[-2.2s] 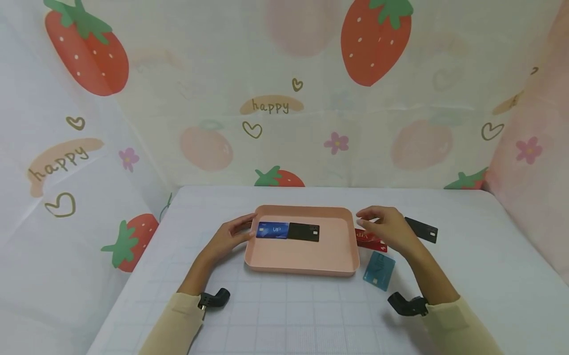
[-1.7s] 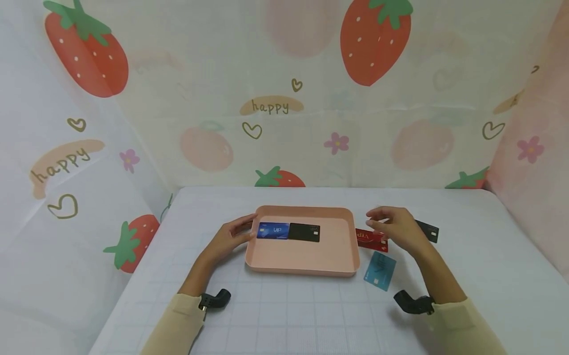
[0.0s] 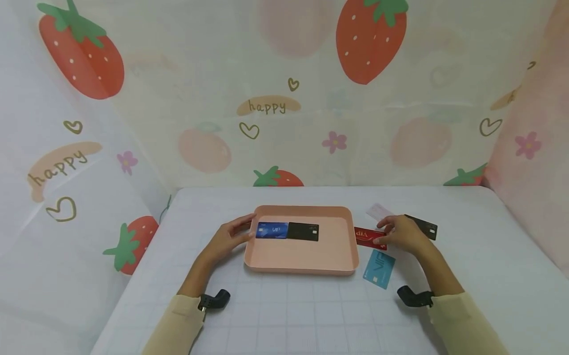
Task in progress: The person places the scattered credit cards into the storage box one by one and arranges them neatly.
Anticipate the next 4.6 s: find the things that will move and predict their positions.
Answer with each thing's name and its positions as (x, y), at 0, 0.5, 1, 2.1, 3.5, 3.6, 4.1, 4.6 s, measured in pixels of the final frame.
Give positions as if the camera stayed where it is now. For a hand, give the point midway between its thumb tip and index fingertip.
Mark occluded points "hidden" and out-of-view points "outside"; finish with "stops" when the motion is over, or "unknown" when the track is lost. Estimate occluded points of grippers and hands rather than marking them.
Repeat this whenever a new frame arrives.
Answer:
red VIP card: (370, 238) (370, 238) (370, 237) (370, 236) (372, 233) (373, 232) (374, 226) (375, 221)
right hand: (366, 231) (366, 234) (367, 236) (368, 235) (369, 225) (370, 223) (371, 218) (372, 213)

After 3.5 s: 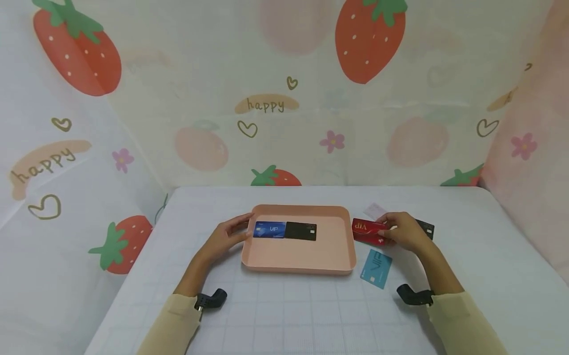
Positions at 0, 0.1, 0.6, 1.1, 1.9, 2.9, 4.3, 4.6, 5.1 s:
red VIP card: (370, 233) (371, 232) (372, 226) (373, 221) (370, 217) (346, 220) (318, 227) stops
right hand: (367, 225) (367, 223) (368, 218) (370, 213) (368, 209) (346, 211) (318, 217) stops

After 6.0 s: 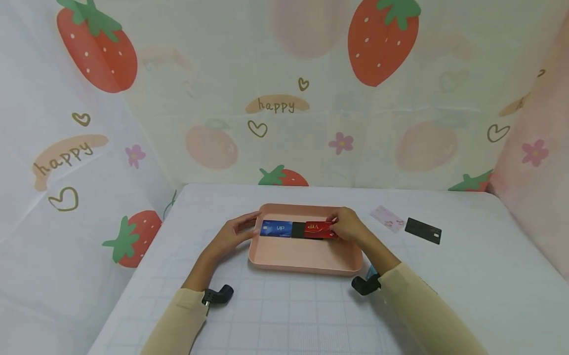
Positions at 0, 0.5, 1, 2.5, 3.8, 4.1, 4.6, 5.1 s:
right hand: (323, 221) (321, 220) (321, 220) (320, 225) (299, 225) (294, 226) stops

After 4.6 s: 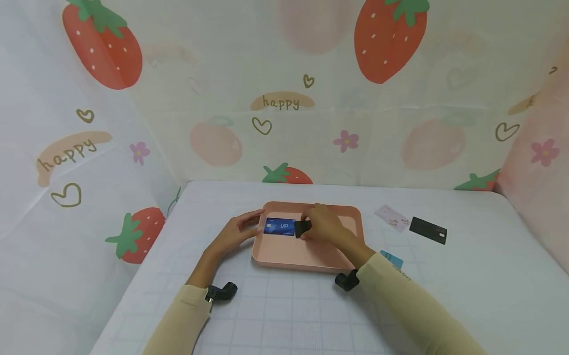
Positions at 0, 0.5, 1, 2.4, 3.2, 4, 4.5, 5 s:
light blue VIP card: (392, 260) (392, 260) (392, 260) (392, 260) (392, 260) (404, 280) stops
right hand: (297, 226) (297, 225) (301, 218) (350, 226) (364, 240) (366, 257) stops

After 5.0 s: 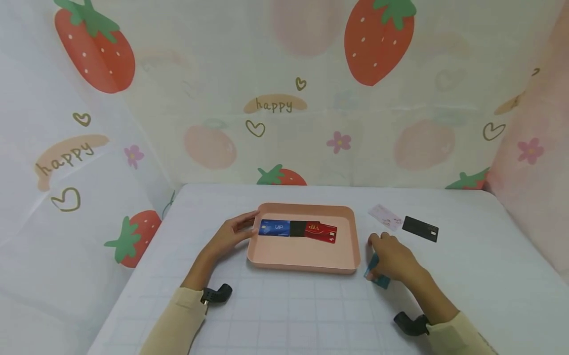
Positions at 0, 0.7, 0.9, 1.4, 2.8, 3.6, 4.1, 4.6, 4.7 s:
light blue VIP card: (378, 270) (379, 270) (378, 269) (378, 268) (381, 267) (378, 271) (369, 268) (353, 266) (350, 265)
right hand: (358, 256) (357, 256) (359, 254) (367, 256) (372, 252) (368, 254) (360, 250) (347, 248) (343, 248)

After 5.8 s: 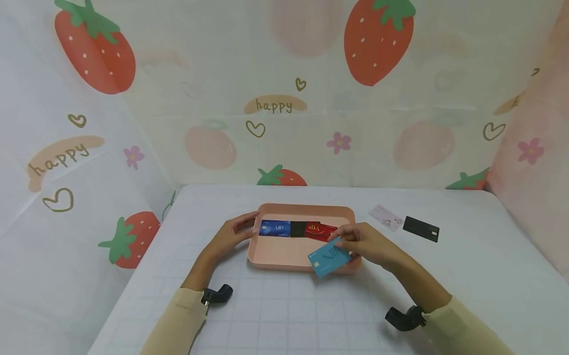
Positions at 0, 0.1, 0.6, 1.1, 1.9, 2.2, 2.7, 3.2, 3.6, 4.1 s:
light blue VIP card: (329, 257) (327, 257) (315, 253) (308, 247) (296, 248) (293, 248) (286, 245) (278, 247) (274, 247) (271, 247)
right hand: (326, 239) (325, 238) (313, 234) (309, 229) (298, 231) (295, 230) (291, 232) (285, 234) (282, 235) (280, 235)

